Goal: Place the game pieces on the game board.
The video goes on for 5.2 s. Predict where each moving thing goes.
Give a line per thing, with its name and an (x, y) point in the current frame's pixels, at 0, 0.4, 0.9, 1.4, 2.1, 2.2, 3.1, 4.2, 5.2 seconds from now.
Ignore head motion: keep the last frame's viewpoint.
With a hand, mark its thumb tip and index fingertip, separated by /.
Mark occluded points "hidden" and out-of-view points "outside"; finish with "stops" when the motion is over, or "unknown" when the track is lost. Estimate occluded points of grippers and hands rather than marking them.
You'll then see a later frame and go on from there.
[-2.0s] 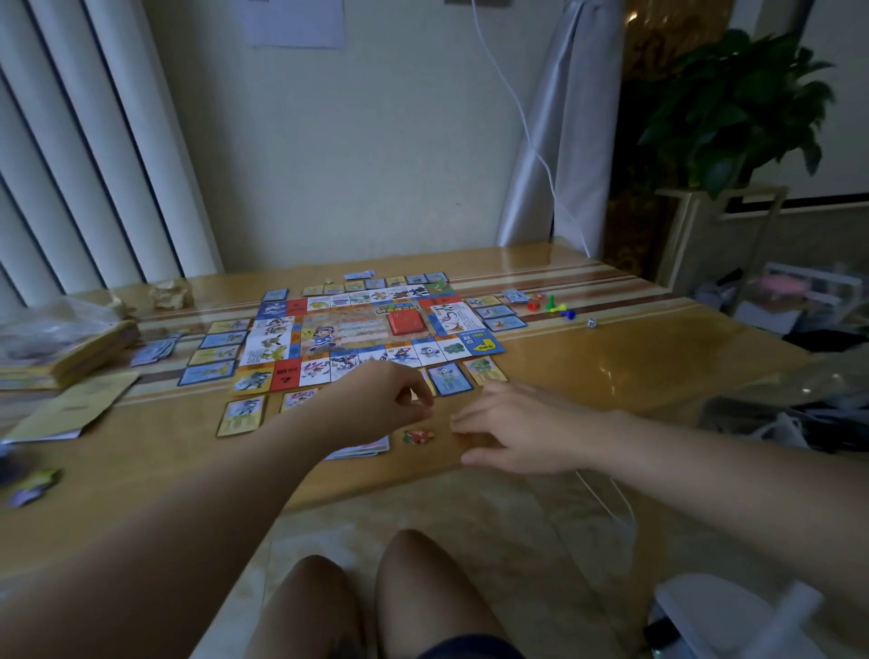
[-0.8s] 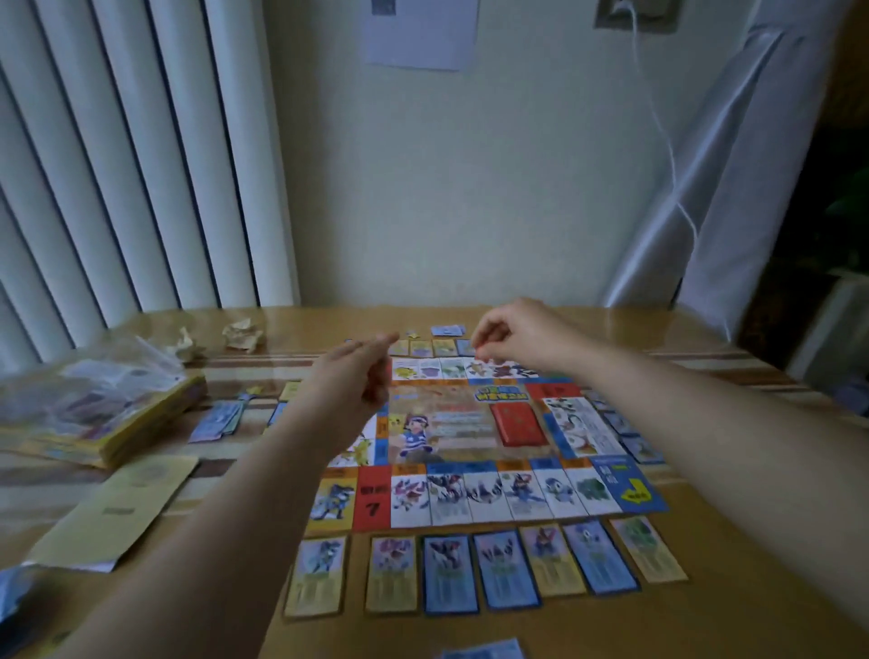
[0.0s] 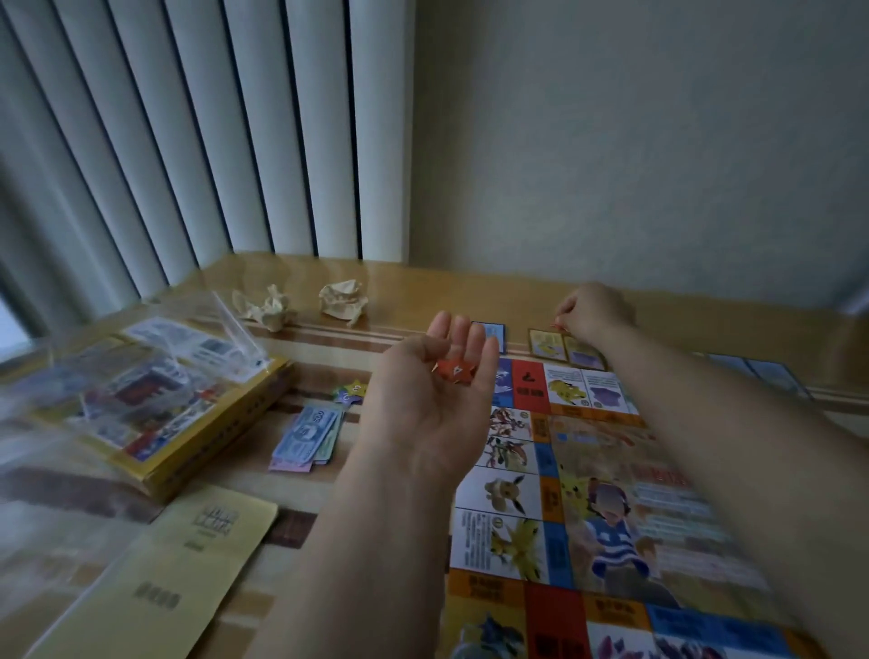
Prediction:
red star token: (458, 370) (445, 351) (379, 370) (328, 384) hidden hidden outside hidden hidden
red star token: (445, 368) (392, 399) (313, 444) (218, 498) (168, 567) (153, 599) outside hidden hidden
left hand: (457, 342)/(468, 311) (447, 350)/(446, 300) (318, 463)/(342, 409) (192, 464)/(225, 419) (149, 534)/(104, 464) (49, 602)/(11, 504) outside outside outside
right hand: (556, 317)/(551, 320) (536, 258)/(522, 256) (305, 488)/(290, 479) (324, 375)/(328, 369) (115, 555)/(141, 533) (39, 615)/(59, 593) outside outside outside

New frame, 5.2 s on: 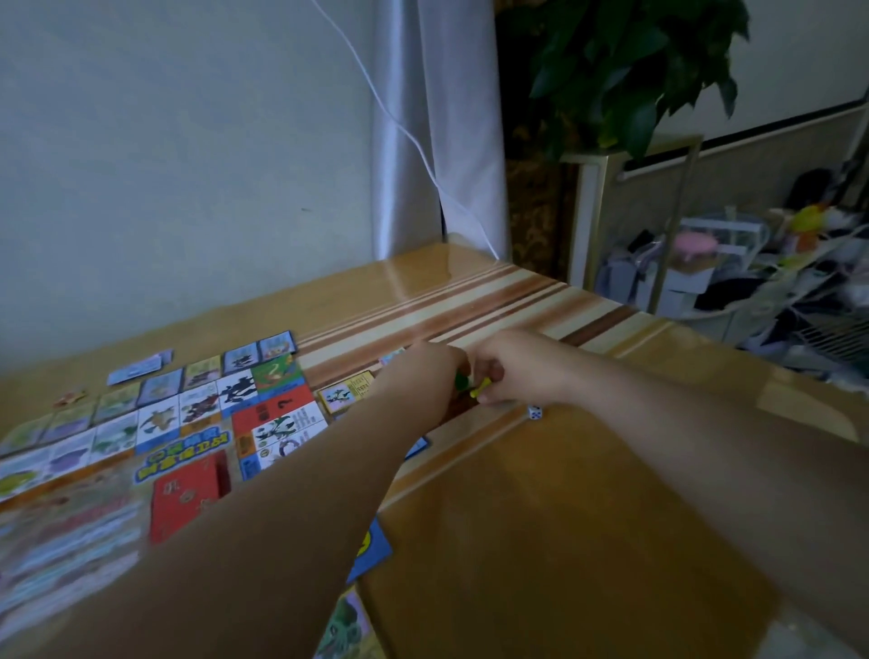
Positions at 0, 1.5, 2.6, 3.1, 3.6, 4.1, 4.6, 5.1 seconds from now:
green pawn: (462, 380) (288, 514) (301, 513) stops
blue pawn: hidden (340, 472) (323, 505) stops
yellow pawn: (479, 387) (359, 431) (361, 434) (346, 473) (344, 501) (344, 514) stops
red pawn: hidden hidden (242, 509) (249, 489) (307, 531) (311, 522) (312, 533) (312, 533)
left hand: (459, 386)/(462, 369) (284, 489)/(298, 489) (245, 493)/(266, 471) (264, 493)/(268, 486) (324, 517)/(323, 504) (332, 510)/(319, 460) (282, 512)/(287, 492) (236, 531)/(247, 519)
right hand: (473, 393)/(470, 383) (323, 457)/(333, 440) (322, 446)/(323, 465) (321, 498)/(343, 483) (328, 525)/(332, 510) (493, 399)/(488, 373) (354, 532)/(340, 524) (317, 551)/(305, 548)

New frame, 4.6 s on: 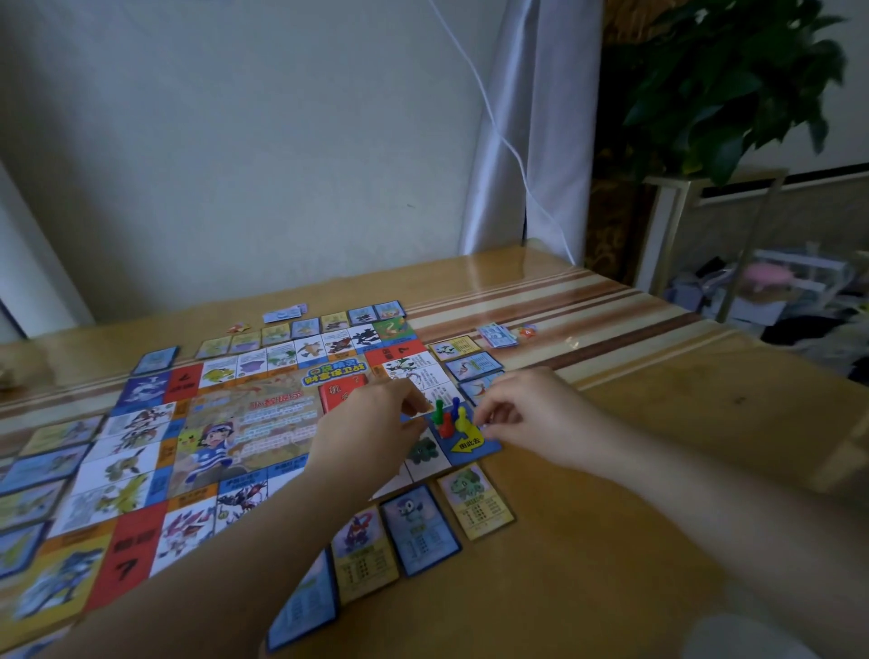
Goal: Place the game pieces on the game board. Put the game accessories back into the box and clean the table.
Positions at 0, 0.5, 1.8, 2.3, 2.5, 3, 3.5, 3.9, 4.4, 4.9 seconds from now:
left hand: (426, 409)/(426, 398) (401, 411)/(405, 407) outside outside outside outside outside outside outside outside
right hand: (477, 427)/(467, 422) (457, 431)/(449, 428) outside outside outside outside outside outside outside outside

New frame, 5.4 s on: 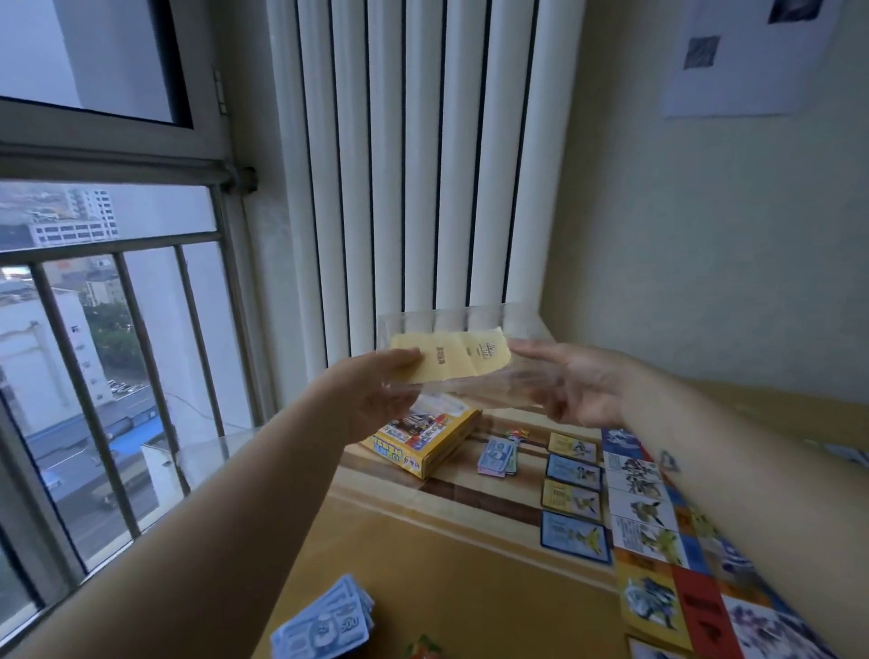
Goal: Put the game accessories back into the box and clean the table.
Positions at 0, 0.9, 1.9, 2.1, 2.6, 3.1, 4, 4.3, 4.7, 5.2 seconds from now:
yellow game box: (418, 432) (399, 412) (404, 384) (400, 289) (327, 336) (338, 332) (376, 326) (377, 324) (384, 316) (411, 310)
clear plastic tray: (468, 356) (528, 352) (541, 335) (555, 301) (523, 369) (533, 379) (546, 391) (541, 394) (536, 387) (568, 370)
yellow instruction booklet: (451, 355) (524, 339) (542, 323) (556, 290) (542, 373) (561, 393) (572, 416) (563, 418) (562, 410) (600, 381)
left hand: (426, 358)/(422, 368) (403, 466)/(443, 410) (404, 418)/(428, 392) (386, 321)/(379, 291) (269, 358)/(212, 338) (269, 361)/(229, 326) (394, 359)/(365, 333) (430, 366)/(373, 342) (437, 343)/(374, 325) (439, 396)/(418, 323)
right hand: (506, 350)/(500, 365) (546, 362)/(550, 368) (560, 347)/(565, 353) (576, 319)/(578, 326) (580, 391)/(566, 394) (591, 406)/(585, 408) (600, 421)/(591, 422) (593, 425)/(584, 430) (586, 418)/(580, 422) (607, 403)/(604, 409)

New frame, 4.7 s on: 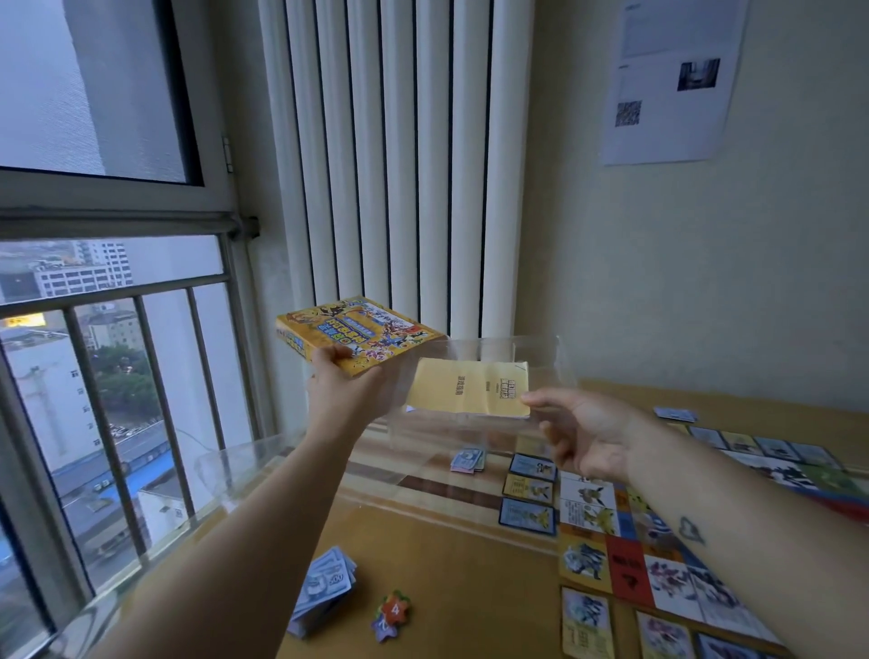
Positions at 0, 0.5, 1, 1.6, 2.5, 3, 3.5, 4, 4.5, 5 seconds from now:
yellow game box: (360, 336) (382, 331) (366, 331) (355, 334) (354, 338) (396, 333) (399, 343) (352, 383) (361, 368) (382, 345)
clear plastic tray: (482, 387) (507, 373) (504, 370) (493, 376) (498, 388) (533, 427) (533, 426) (485, 404) (490, 399) (489, 378)
yellow instruction booklet: (468, 387) (491, 367) (489, 366) (471, 367) (480, 376) (512, 405) (511, 399) (453, 382) (471, 383) (485, 361)
left hand: (400, 354)/(354, 344) (406, 398)/(388, 341) (411, 393)/(381, 330) (414, 369)/(361, 334) (418, 374)/(367, 339) (462, 384)/(407, 333) (464, 383)/(402, 343) (411, 391)/(349, 382) (422, 384)/(382, 368) (429, 393)/(372, 338)
right hand: (512, 405)/(511, 410) (529, 394)/(529, 399) (524, 399)/(524, 403) (504, 403)/(501, 407) (508, 356)/(588, 326) (471, 367)/(509, 385) (475, 357)/(517, 381) (487, 348)/(522, 323) (496, 388)/(530, 349) (521, 373)/(552, 340)

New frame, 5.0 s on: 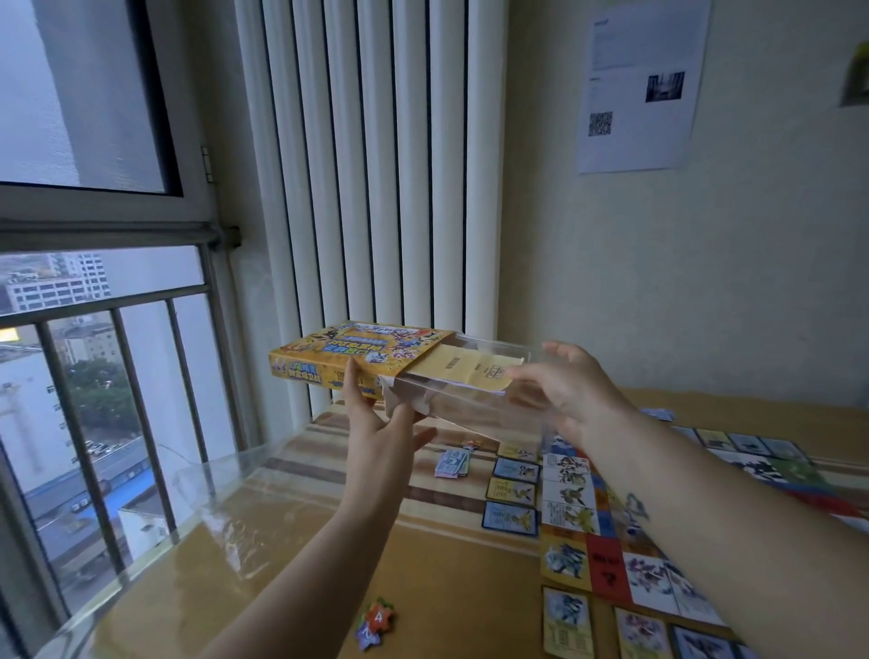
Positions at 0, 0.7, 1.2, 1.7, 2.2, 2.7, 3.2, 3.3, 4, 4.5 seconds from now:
yellow game box: (361, 353) (364, 329) (356, 323) (352, 339) (405, 347) (438, 395) (457, 377) (459, 370) (360, 412) (334, 431)
clear plastic tray: (468, 383) (470, 374) (465, 368) (458, 375) (476, 391) (469, 374) (471, 371) (460, 360) hidden hidden
yellow instruction booklet: (464, 367) (467, 356) (460, 349) (450, 358) (474, 364) hidden hidden hidden hidden hidden
left hand: (409, 400)/(352, 346) (413, 384)/(372, 326) (405, 371)/(371, 331) (404, 396)/(385, 370) (461, 416)/(442, 386) (440, 420)/(441, 400) (451, 418)/(451, 392) (429, 401)/(432, 375) (301, 437)/(301, 382) (278, 449)/(272, 402)
right hand: (499, 377)/(530, 345) (499, 369)/(534, 342) (491, 364)/(521, 339) (480, 371)/(514, 343) (488, 357)/(524, 337) (460, 368)/(502, 324) (467, 378)/(503, 344) (471, 362)/(488, 338) (389, 409)/(389, 393) (345, 452)/(389, 391)

